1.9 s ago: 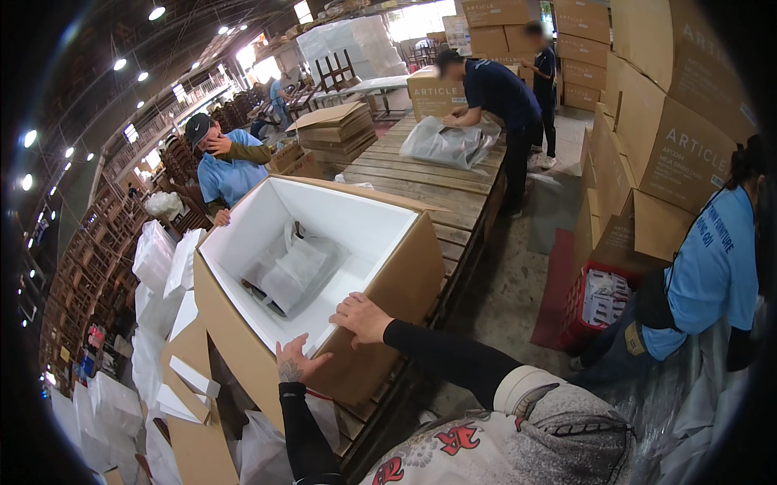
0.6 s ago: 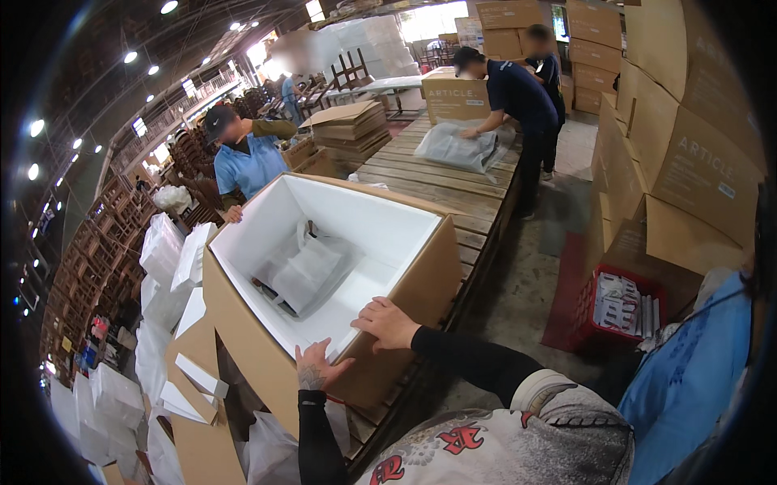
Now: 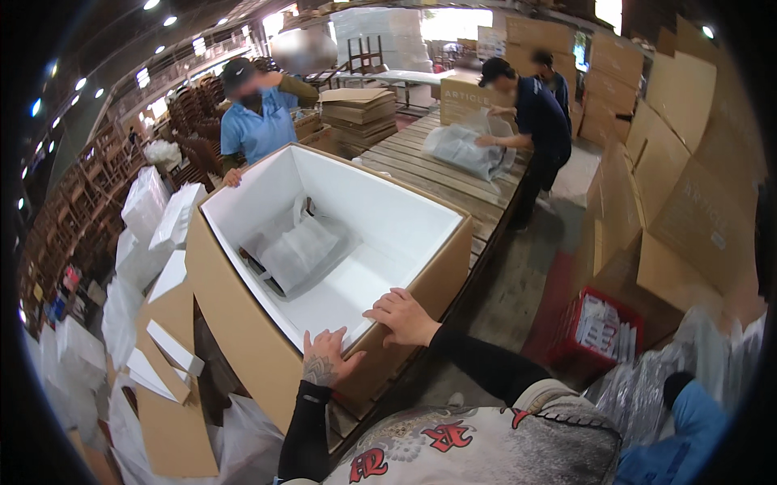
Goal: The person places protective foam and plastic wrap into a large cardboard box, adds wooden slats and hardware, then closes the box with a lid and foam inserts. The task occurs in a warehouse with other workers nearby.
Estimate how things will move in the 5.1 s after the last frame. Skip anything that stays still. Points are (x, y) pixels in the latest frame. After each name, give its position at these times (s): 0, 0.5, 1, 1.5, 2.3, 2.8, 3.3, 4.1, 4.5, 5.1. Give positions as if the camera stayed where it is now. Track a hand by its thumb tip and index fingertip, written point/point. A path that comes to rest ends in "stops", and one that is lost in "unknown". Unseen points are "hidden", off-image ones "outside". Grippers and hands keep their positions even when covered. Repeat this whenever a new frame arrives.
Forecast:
left hand: (365, 355)/(342, 330) (367, 353)/(343, 329) (363, 358)/(339, 332) (360, 361)/(337, 334) (356, 364)/(331, 336) (353, 366)/(328, 337) (352, 367)/(325, 336) (350, 371)/(326, 341) (354, 373)/(335, 343) (349, 383)/(332, 350)
right hand: (387, 342)/(367, 315) (388, 340)/(367, 314) (385, 346)/(363, 317) (383, 349)/(361, 321) (379, 351)/(359, 322) (378, 353)/(358, 324) (378, 353)/(356, 324) (403, 370)/(386, 338) (375, 359)/(356, 328) (370, 395)/(361, 368)

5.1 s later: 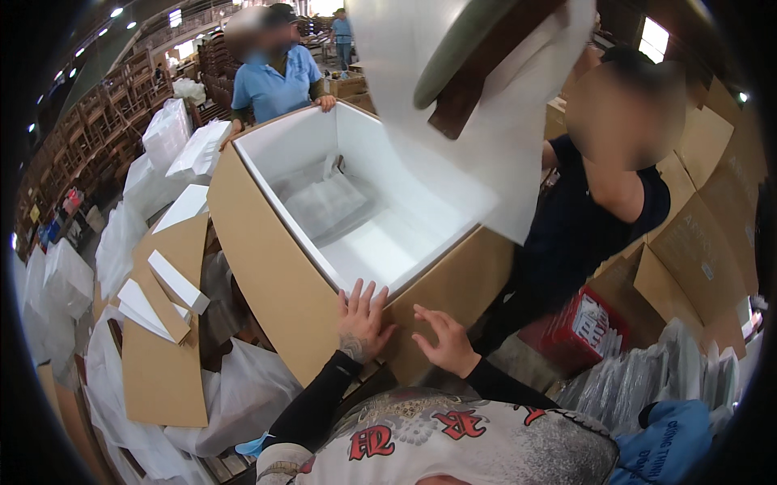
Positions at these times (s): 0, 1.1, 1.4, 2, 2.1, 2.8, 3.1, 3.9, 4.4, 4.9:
hardware pack of bolts with red ribbon: hidden hidden hidden hidden hidden hidden hidden (364, 274) (370, 291) (375, 306)
left hand: (391, 326)/(384, 288) (350, 354)/(334, 325) (365, 353)/(360, 319) (341, 354)/(325, 332) (328, 366)/(314, 350) (350, 356)/(348, 355) (342, 342)/(330, 344) (358, 346)/(346, 345) (372, 302)/(369, 302) (360, 309)/(359, 310)
right hand: (417, 338)/(417, 306) (386, 363)/(379, 342) (389, 363)/(383, 343) (410, 374)/(401, 357) (423, 375)/(415, 360) (432, 382)/(428, 371) (399, 323)/(396, 308) (391, 319)/(385, 299) (387, 318)/(378, 297) (383, 317)/(374, 297)

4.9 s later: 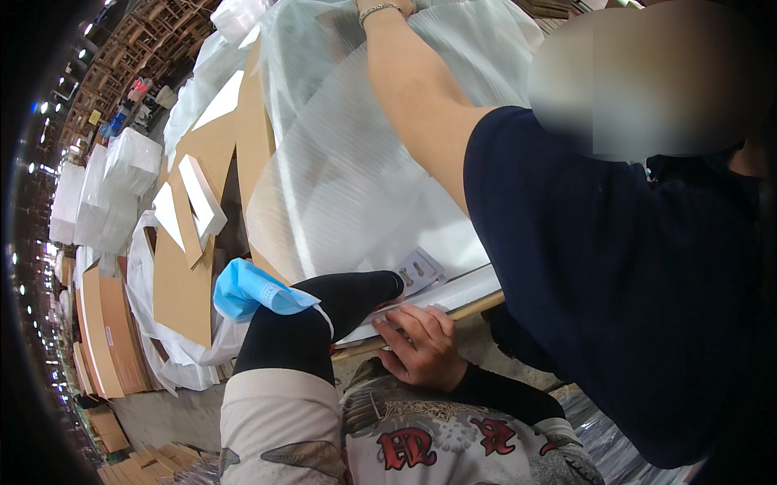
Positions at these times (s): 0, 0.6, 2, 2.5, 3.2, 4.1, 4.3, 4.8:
hardware pack of bolts with red ribbon: (415, 273) (421, 272) (377, 364) (363, 366) (359, 365) (371, 367) (379, 370) (385, 365)
left hand: (395, 270)/(396, 265) (398, 258)/(404, 254) (302, 361)/(324, 357) (341, 383)/(351, 384) (350, 389)/(355, 386) (363, 394)/(363, 389) (363, 390)/(371, 392) (368, 389)/(374, 388)
right hand: (381, 352)/(378, 322) (385, 350)/(384, 324) (349, 402)/(355, 358) (348, 416)/(351, 367) (341, 426)/(335, 364) (357, 425)/(352, 365) (360, 430)/(353, 371) (364, 427)/(356, 368)

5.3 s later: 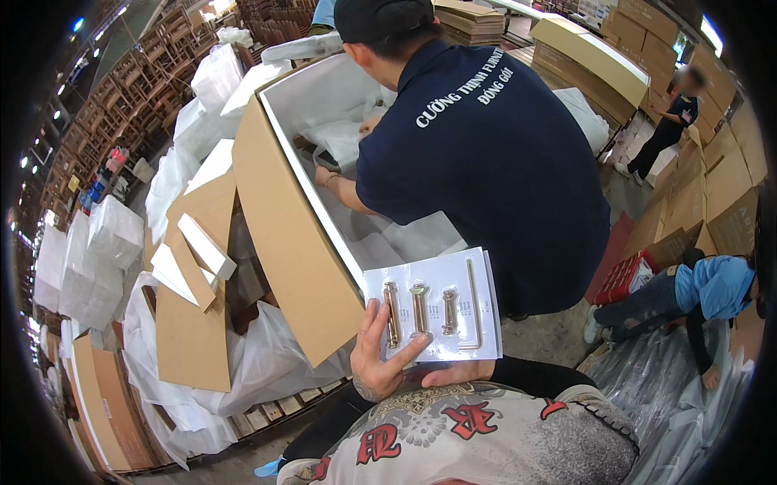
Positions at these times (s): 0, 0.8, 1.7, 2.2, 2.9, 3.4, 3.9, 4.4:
hardware pack of bolts with red ribbon: (431, 308) (430, 301) (437, 290) (436, 289) (436, 282) (387, 188) (401, 185) (409, 211)
left hand: (414, 354)/(425, 337) (407, 345)/(426, 327) (413, 334)/(434, 317) (414, 332)/(436, 316) (417, 326)/(437, 311) (383, 283)/(354, 244) (397, 292)/(377, 272) (395, 297)/(379, 277)

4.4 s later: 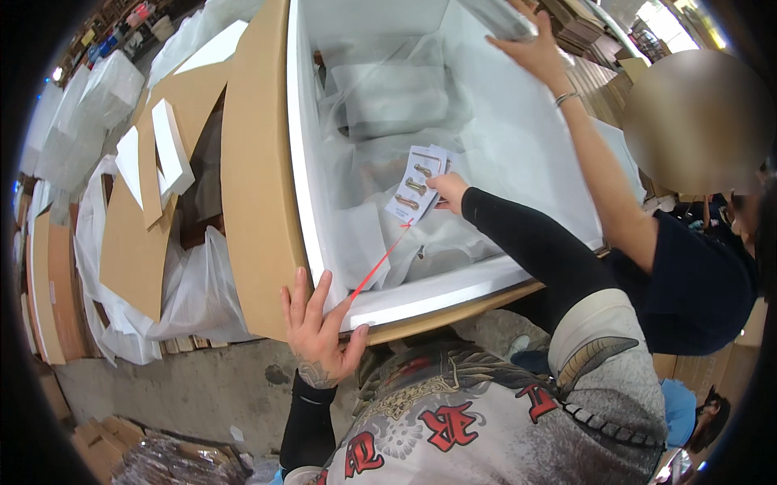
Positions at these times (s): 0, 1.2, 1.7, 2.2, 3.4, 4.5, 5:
hardware pack of bolts with red ribbon: (418, 184) (406, 234) (413, 214) stops
left hand: (358, 326)/(347, 295) (356, 337)/(352, 307) (336, 364)/(324, 339) (325, 353)/(321, 330) (383, 384)/(374, 371) (202, 290)/(192, 292) (182, 200)/(152, 203)
right hand: (426, 180)/(425, 179) (401, 236)/(399, 233) (392, 242)/(384, 236) (358, 243)/(356, 239) (430, 324)/(434, 279) (434, 310)/(443, 275) (446, 317)/(463, 276)

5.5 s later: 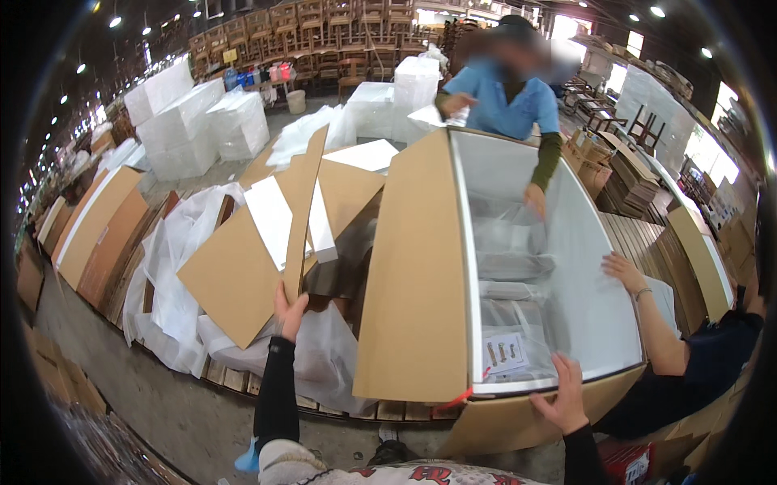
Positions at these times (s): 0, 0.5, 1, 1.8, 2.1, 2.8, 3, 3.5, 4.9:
folding brown cardboard strip: (300, 212) (514, 296) (550, 286) (555, 221) (578, 197) (573, 237) (560, 241) (534, 298) (530, 297)
folding brown cardboard strip: (303, 212) (510, 298) (555, 293) (558, 215) (560, 178) (579, 203) (552, 229) stops
left hand: (304, 295)/(279, 279) (343, 383)/(360, 347) (445, 362)/(446, 325) (540, 274)/(527, 275) (528, 219)/(523, 212) (501, 183)/(494, 197) (515, 230)/(502, 234) (477, 295)/(472, 293) (471, 298)/(470, 293)
right hand: (532, 400)/(556, 361) (545, 291)/(548, 243) (563, 265)/(570, 258) (543, 220)/(539, 204) (575, 202)/(577, 184) (577, 239)/(579, 229) (556, 243)/(558, 233) (530, 301)/(531, 301) (532, 307)/(532, 310)

